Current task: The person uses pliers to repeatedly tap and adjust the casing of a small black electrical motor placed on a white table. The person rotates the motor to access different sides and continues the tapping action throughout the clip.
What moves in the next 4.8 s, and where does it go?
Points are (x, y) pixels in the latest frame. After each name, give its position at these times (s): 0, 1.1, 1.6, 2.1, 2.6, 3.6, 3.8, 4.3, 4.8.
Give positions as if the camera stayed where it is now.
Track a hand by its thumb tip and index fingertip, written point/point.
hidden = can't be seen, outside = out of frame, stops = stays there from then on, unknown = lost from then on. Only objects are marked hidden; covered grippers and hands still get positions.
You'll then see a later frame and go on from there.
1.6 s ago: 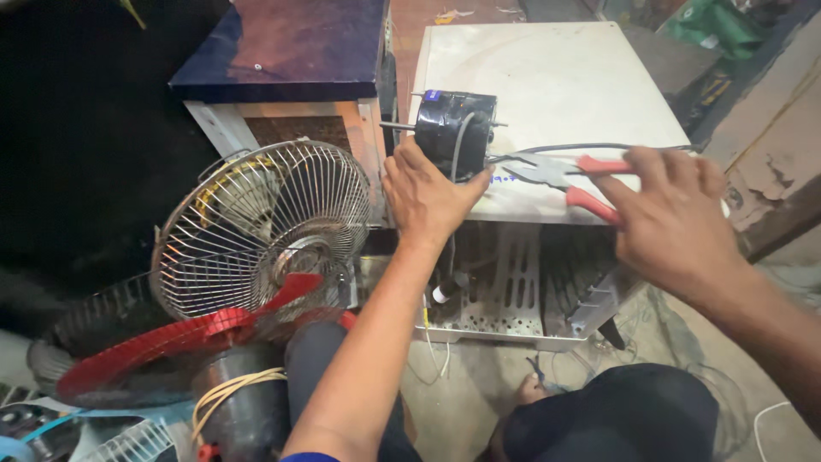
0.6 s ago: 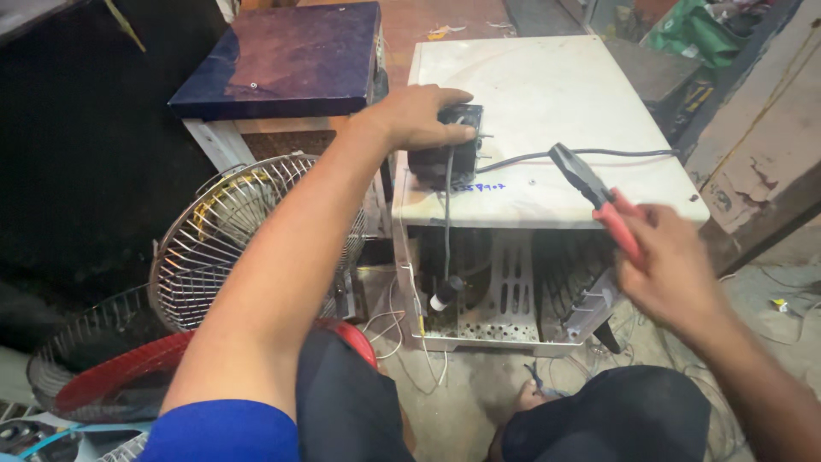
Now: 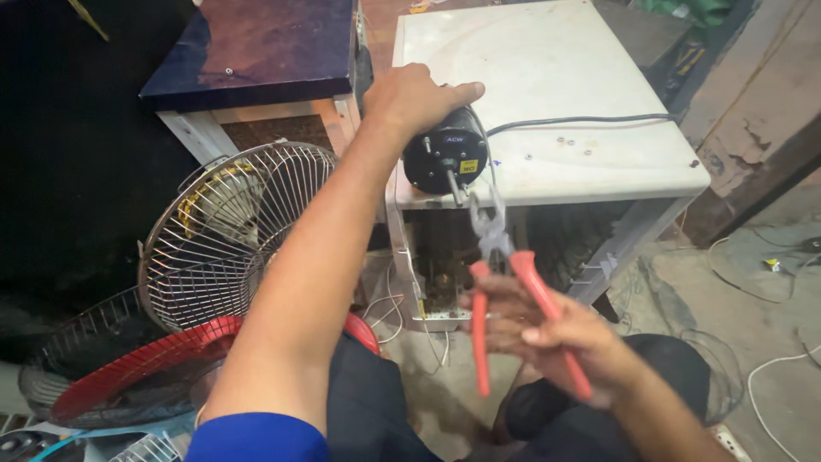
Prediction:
small black electric motor: (445, 149) (451, 155) (455, 155) (460, 153) (461, 155) (462, 157) (463, 155) (447, 153) (449, 137)
red-handled pliers: (503, 267) (514, 198) (511, 197) (517, 197) (551, 197) (553, 186) (537, 192) (615, 137) (587, 115)
left hand: (478, 95)/(426, 101) (469, 92)/(425, 93) (469, 93)/(429, 96) (472, 91)/(437, 92) (468, 89)/(439, 94) (472, 88)/(441, 92) (471, 88)/(441, 91) (429, 74)/(412, 87) (469, 167)/(404, 105)
right hand: (529, 338)/(483, 277) (545, 255)/(506, 239) (541, 258)/(499, 239) (533, 267)/(508, 243) (573, 262)/(536, 230) (575, 256)/(545, 214) (561, 258)/(529, 228) (621, 194)/(613, 157) (557, 107)/(582, 109)

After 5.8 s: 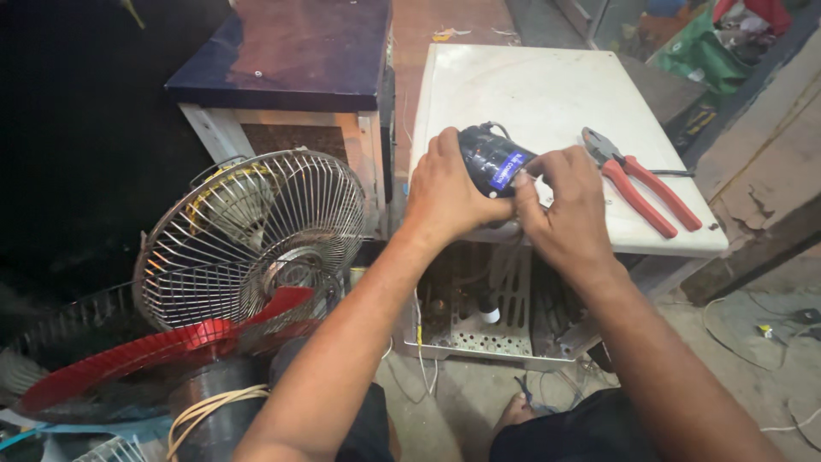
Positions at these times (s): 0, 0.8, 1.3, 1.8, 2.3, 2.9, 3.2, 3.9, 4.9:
small black electric motor: (493, 162) (498, 165) (521, 165) (545, 183) stops
red-handled pliers: (620, 168) (620, 168) (693, 162) (579, 305) (591, 288) (572, 299) (578, 296) (575, 301) (583, 289)
left hand: (513, 201)/(455, 137) (516, 202)/(457, 129) (523, 212)/(491, 122) (532, 232)/(534, 127) (527, 228)/(530, 128) (524, 226)/(529, 127) (522, 224)/(526, 126) (521, 225)/(521, 126) (521, 225)/(528, 128)
right hand: (522, 179)/(534, 175) (643, 202)/(682, 183) (710, 217)/(719, 224) (589, 404)/(563, 324) (589, 385)/(589, 312) (592, 400)/(556, 322) (593, 391)/(569, 304) (598, 397)/(563, 315) (586, 387)/(568, 322)

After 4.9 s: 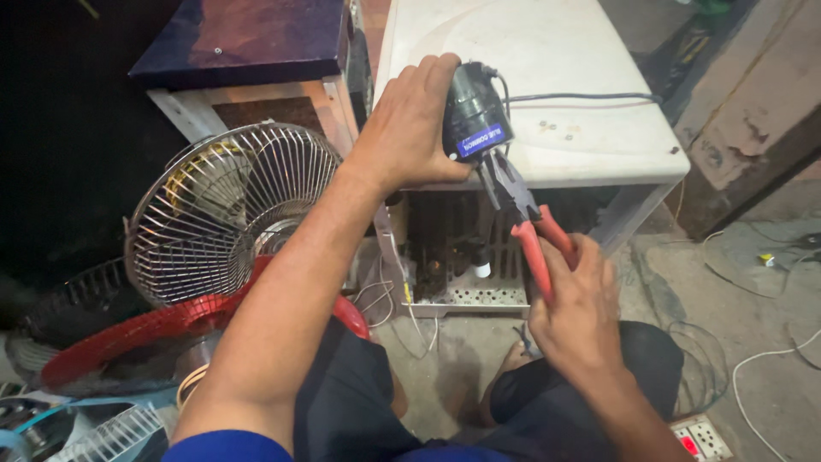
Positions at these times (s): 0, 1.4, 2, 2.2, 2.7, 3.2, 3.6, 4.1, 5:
red-handled pliers: (532, 223) (514, 230) (506, 231) (509, 233) (510, 237) (519, 230) (509, 232) stops
right hand: (538, 316)/(520, 257) (529, 319)/(502, 280) (535, 319)/(494, 262) (541, 324)/(500, 272) (537, 324)/(509, 253) (542, 313)/(535, 250) (540, 326)/(504, 260) (544, 324)/(511, 247) (538, 319)/(502, 252)

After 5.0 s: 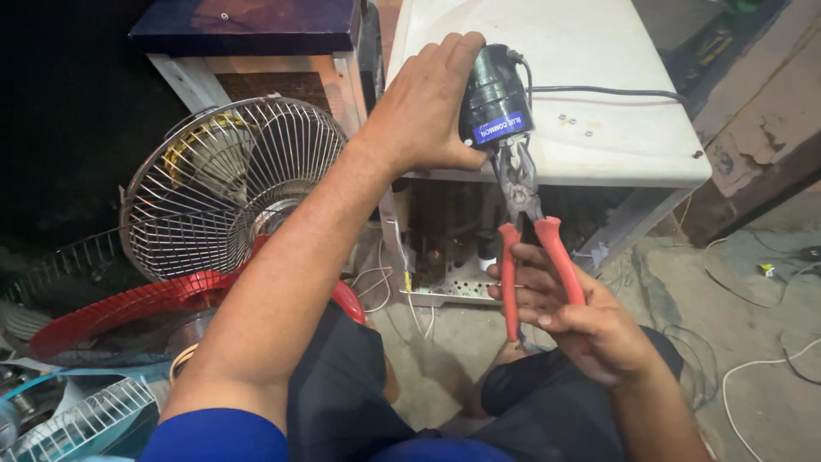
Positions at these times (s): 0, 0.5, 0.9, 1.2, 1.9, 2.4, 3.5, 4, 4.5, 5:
small black electric motor: (495, 96) (494, 98) (498, 95) (496, 96) (496, 97) (492, 98) (483, 99) stops
red-handled pliers: (529, 230) (539, 225) (554, 218) (528, 229) (549, 223) (552, 219) (608, 104) stops
left hand: (478, 148)/(479, 39) (478, 153)/(479, 40) (481, 149)/(481, 40) (479, 152)/(480, 41) (479, 151)/(478, 39) (478, 151)/(476, 44) (474, 157)/(448, 39) (470, 155)/(437, 42) stops
right hand: (552, 323)/(517, 251) (550, 321)/(525, 242) (546, 315)/(530, 251) (545, 322)/(515, 255) (544, 319)/(532, 248) (573, 297)/(570, 235) (517, 135)/(506, 160) (515, 140)/(516, 135) (508, 150)/(528, 133) (517, 158)/(529, 143)

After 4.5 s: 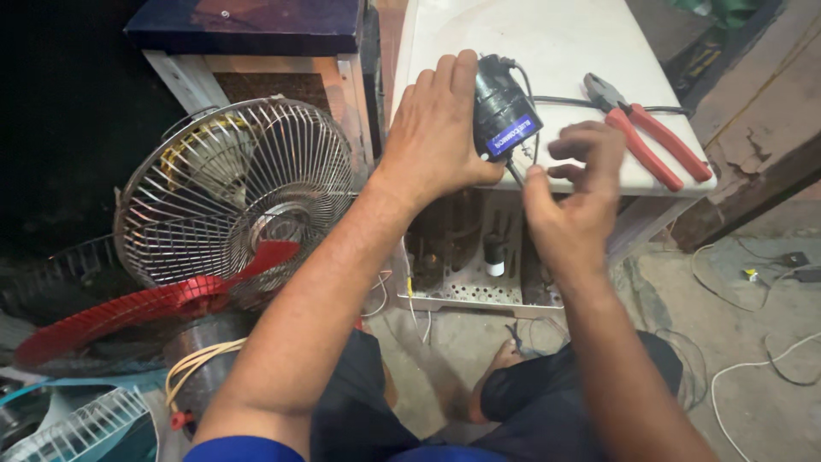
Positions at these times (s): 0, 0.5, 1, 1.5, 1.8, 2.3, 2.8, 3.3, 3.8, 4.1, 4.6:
small black electric motor: (503, 108) (505, 108) (508, 110) (498, 109) (481, 111) (471, 117) (469, 115) (470, 119) (470, 116) stops
left hand: (492, 165)/(469, 48) (493, 166)/(469, 49) (496, 162)/(472, 52) (495, 159)/(461, 49) (481, 162)/(452, 50) (450, 42)/(445, 74) (448, 39)/(456, 74) (453, 36)/(454, 81) (447, 47)/(452, 76) (436, 36)/(438, 71) (433, 24)/(432, 60)
right hand: (535, 160)/(555, 143) (543, 168)/(556, 154) (547, 165)/(564, 153) (523, 147)/(528, 148) (498, 126)/(512, 125) (505, 114)/(515, 111) (503, 117)/(511, 110) (505, 121)/(513, 112) (501, 121)/(511, 111) (503, 121)/(512, 111) (507, 124)/(518, 114)

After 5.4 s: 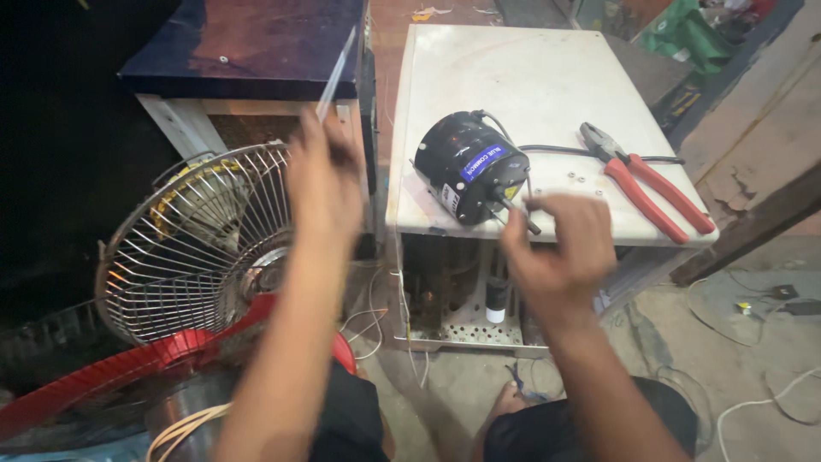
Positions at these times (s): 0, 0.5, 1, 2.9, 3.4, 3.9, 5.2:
small black electric motor: (471, 167) (471, 167) (471, 167) hidden (455, 171) (495, 170) hidden
long thin metal bolt: (335, 77) (425, 325) (548, 211) hidden hidden hidden hidden
left hand: (305, 120)/(324, 129) (412, 327)/(427, 340) (467, 227)/(446, 212) unknown
right hand: (519, 210)/(530, 204) (437, 379)/(437, 350) (556, 234)/(557, 215) unknown

